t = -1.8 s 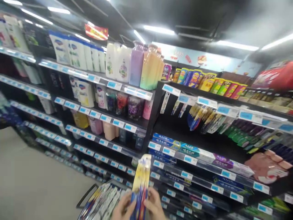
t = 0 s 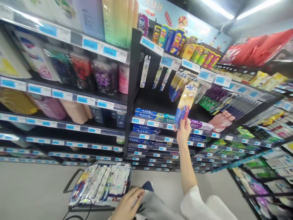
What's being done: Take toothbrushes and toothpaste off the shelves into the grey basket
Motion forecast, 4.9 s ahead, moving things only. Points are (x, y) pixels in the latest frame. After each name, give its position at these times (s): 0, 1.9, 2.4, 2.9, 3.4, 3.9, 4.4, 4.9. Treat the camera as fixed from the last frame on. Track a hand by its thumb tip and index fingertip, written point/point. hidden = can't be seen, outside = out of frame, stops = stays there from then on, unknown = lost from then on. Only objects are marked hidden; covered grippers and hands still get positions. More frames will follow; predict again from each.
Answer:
green and blue toothbrush pack: hidden hidden hidden hidden (103, 183) (113, 171) (102, 179) (106, 175)
left hand: (143, 195)/(147, 195) (127, 193)/(131, 193) (106, 192)/(105, 194) (97, 196)/(95, 198) (99, 190)/(101, 192) (86, 199)/(92, 197) (77, 176)/(83, 168) (91, 160)/(94, 156)

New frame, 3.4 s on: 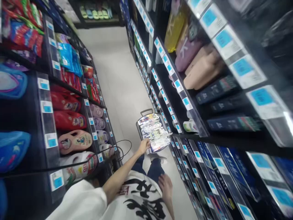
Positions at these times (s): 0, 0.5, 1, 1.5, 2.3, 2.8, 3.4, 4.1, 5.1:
green and blue toothbrush pack: (155, 141) (172, 162) (164, 164) (168, 166) (204, 179) hidden hidden hidden hidden
left hand: (150, 142)/(150, 144) (146, 157)/(148, 159) (157, 146)/(165, 144) (175, 150)/(178, 144) (156, 161)/(157, 155) (151, 173)/(153, 168) (148, 168)/(151, 166) (145, 168)/(149, 165) (147, 153)/(146, 151)
right hand: (167, 173)/(166, 171) (203, 172)/(187, 158) (164, 190)/(171, 186) (161, 190)/(165, 185) (212, 219)/(206, 197) unknown

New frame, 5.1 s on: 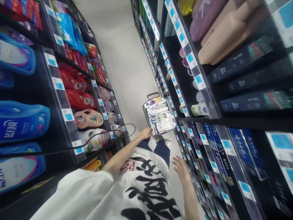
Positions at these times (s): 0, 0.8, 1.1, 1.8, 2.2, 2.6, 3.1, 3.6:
green and blue toothbrush pack: hidden hidden hidden (162, 124) (164, 126) (183, 140) outside outside
left hand: (153, 133)/(152, 132) (155, 124)/(154, 123) (156, 125)/(156, 125) (158, 128)/(158, 126) (158, 132)/(158, 130) unknown

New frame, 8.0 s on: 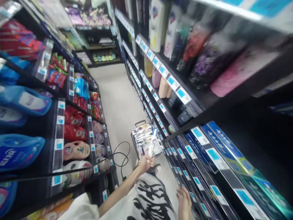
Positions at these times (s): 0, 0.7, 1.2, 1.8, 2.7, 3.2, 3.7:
pink and white toothbrush pack: (152, 144) (204, 201) (178, 200) (204, 209) hidden outside outside
left hand: (155, 155)/(154, 157) (171, 196)/(173, 204) (186, 170)/(180, 172) (205, 177)/(195, 174) outside outside (182, 209)/(182, 209)

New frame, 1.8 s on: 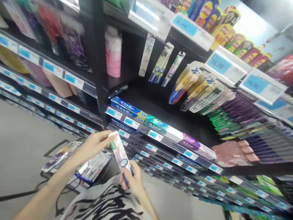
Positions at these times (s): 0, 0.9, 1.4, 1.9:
pink and white toothbrush pack: (121, 158) (171, 83) (171, 71) (173, 69)
left hand: (116, 137)/(113, 142) (129, 181)/(131, 183) (127, 180)/(130, 184) (121, 179)/(124, 180)
right hand: (124, 169)/(123, 167) (169, 100)/(167, 102) (167, 76)/(163, 79) (168, 87)/(160, 80)

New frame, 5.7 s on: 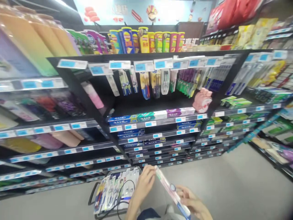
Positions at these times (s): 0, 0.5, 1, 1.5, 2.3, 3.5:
pink and white toothbrush pack: (172, 192) (187, 163) (183, 162) (161, 143) (127, 90) (130, 84)
left hand: (153, 176)/(158, 175) (186, 189)/(186, 178) (184, 188)/(184, 178) (157, 174)/(159, 167) (129, 179)/(132, 177) unknown
right hand: (181, 200)/(175, 187) (188, 177)/(188, 168) (184, 171)/(178, 167) (161, 154)/(162, 148) (129, 102)/(132, 96) (128, 90)/(132, 92)

